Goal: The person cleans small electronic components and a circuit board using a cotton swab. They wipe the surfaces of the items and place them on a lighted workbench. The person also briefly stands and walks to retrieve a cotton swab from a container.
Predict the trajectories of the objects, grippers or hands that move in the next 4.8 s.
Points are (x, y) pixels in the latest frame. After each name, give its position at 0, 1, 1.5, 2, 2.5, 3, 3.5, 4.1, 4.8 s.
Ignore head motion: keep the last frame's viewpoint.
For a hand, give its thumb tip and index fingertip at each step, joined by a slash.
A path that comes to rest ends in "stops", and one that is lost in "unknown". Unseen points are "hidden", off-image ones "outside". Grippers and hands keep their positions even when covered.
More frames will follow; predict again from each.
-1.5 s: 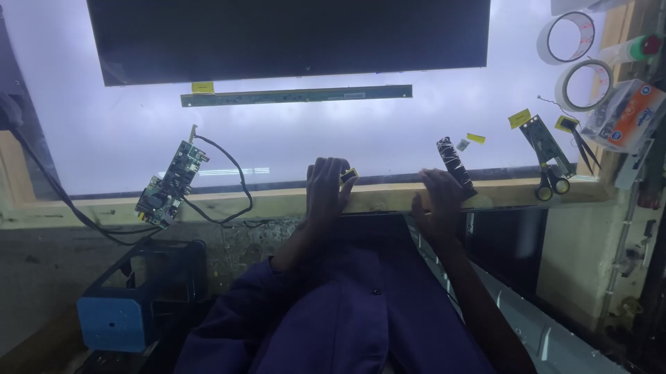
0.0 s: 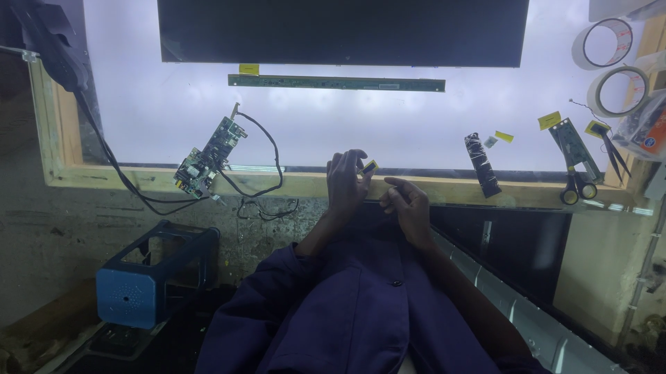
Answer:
yellow flex film with wide black rectangle: (369, 168) (388, 213) (388, 225) hidden hidden hidden (393, 247) (387, 241) hidden
left hand: (373, 173)/(365, 159) (392, 215)/(386, 211) (388, 226)/(385, 222) (392, 236)/(388, 234) (389, 236)/(386, 235) (389, 240)/(385, 238) (389, 242)/(383, 240) (387, 246)/(380, 241) (384, 251)/(380, 249)
right hand: (392, 191)/(386, 179) (398, 218)/(396, 209) (391, 226)/(394, 218) (394, 235)/(393, 231) (391, 240)/(394, 234) (390, 240)/(393, 237) (388, 246)/(392, 239) (388, 251)/(389, 241) (388, 252)/(387, 246)

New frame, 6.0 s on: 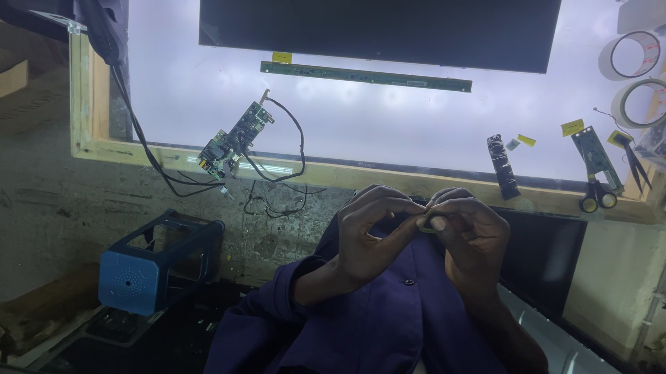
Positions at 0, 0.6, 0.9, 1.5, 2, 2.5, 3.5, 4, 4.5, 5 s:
right hand: (433, 216)/(434, 210) (432, 217)/(431, 212) (430, 218)/(431, 215) (427, 218)/(427, 218) (424, 217)/(424, 218) (421, 219)/(422, 217) (431, 220)/(432, 219) (430, 222)/(431, 220) (427, 221)/(428, 220) (424, 220)/(425, 219)

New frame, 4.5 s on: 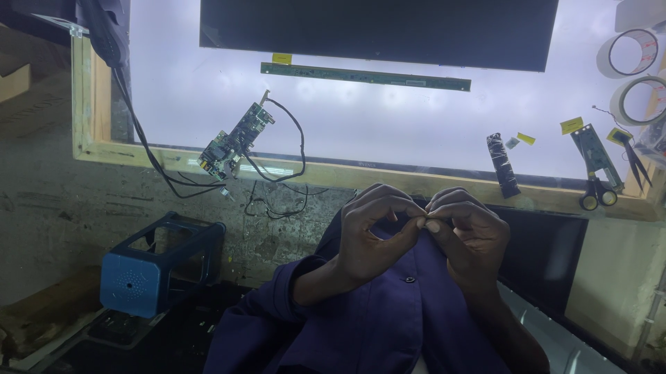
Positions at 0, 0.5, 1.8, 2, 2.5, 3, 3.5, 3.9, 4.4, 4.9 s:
yellow flex film with wide black rectangle: (426, 218) (425, 216) (445, 207) (445, 202) (445, 214) (438, 226) (437, 228) (435, 229) (436, 232) (439, 235)
left hand: (426, 217)/(427, 215) (426, 214)/(424, 210) (434, 215)/(434, 209) (426, 208)/(425, 204) (426, 224)/(433, 215) (419, 216)/(418, 215) (415, 222)/(416, 223) (413, 224)/(412, 223) (415, 226)/(412, 226) (417, 232)/(415, 230)
right hand: (427, 218)/(428, 216) (424, 216)/(425, 215) (451, 203)/(453, 198) (462, 204)/(456, 194) (453, 213)/(445, 214) (466, 223)/(451, 227) (473, 221)/(456, 228) stops

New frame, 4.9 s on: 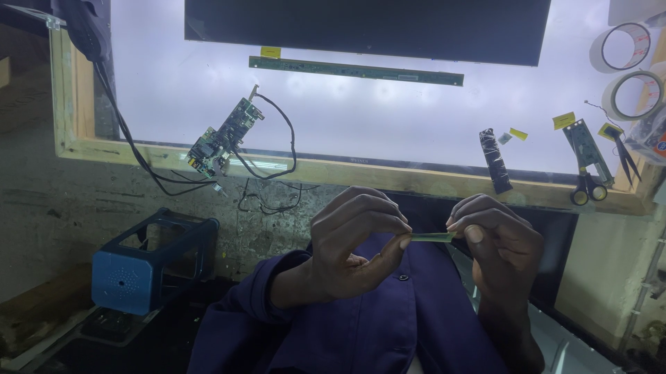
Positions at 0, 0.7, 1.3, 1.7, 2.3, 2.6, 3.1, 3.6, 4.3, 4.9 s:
yellow flex film with wide black rectangle: (432, 238) (439, 242) (423, 124) (408, 111) stops
left hand: (410, 236)/(408, 233) (419, 235)/(412, 238) (389, 117)/(389, 115) (394, 112)/(398, 110) (397, 127)/(409, 117) stops
right hand: (468, 226)/(452, 230) (476, 235)/(463, 231) (433, 124)/(434, 120) (419, 108)/(416, 109) (421, 117)/(415, 110) (422, 118)/(415, 109) (418, 116)/(415, 110) stops

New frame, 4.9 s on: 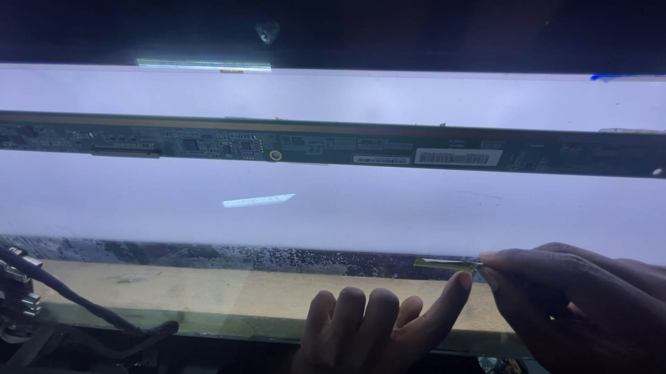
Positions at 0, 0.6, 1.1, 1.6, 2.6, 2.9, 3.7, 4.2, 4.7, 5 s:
yellow flex film with wide black rectangle: (446, 264) (447, 263) (449, 261) (448, 261) (449, 260) (449, 259) (453, 259) (446, 254) (454, 247) (454, 247)
left hand: (413, 304)/(460, 276) (410, 300)/(461, 272) (412, 302)/(463, 272) (410, 301)/(463, 272) (410, 303)/(463, 272) (410, 302)/(463, 273) (416, 293)/(467, 273) (388, 304)/(487, 282) (405, 297)/(477, 295) (420, 304)/(486, 307)
right hand: (490, 264)/(485, 265) (488, 265)/(488, 262) (492, 262)/(492, 261) (491, 260)/(488, 261) (495, 255)/(494, 258) (498, 256)/(495, 257) (495, 257)/(504, 274) outside outside outside

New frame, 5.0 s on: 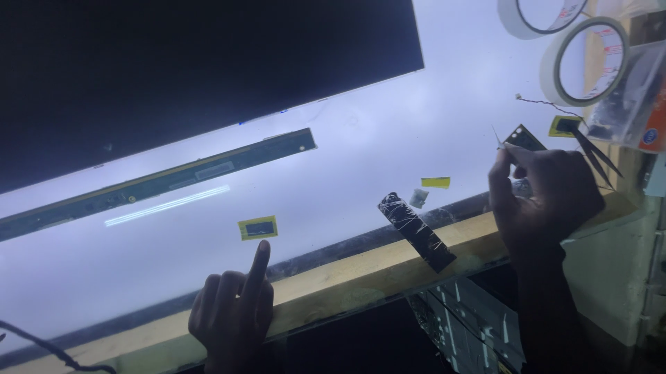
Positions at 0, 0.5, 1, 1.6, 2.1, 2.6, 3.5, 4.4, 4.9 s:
yellow flex film with thin chip line: (497, 138) (305, 244) (290, 244) (293, 245) (291, 244) (293, 243) (289, 242) stops
left hand: (246, 268)/(263, 248) (279, 277)/(289, 263) (276, 273)/(282, 255) (273, 272)/(280, 256) (273, 274)/(283, 255) (277, 272)/(287, 255) (275, 272)/(279, 252) stops
right hand: (510, 145)/(505, 155) (312, 240)/(326, 248) (306, 235)/(309, 237) (308, 241)/(310, 245) (309, 238)/(310, 242) (310, 240)/(312, 241) (309, 238)/(313, 241) (300, 234)/(304, 239) (298, 231)/(302, 235)

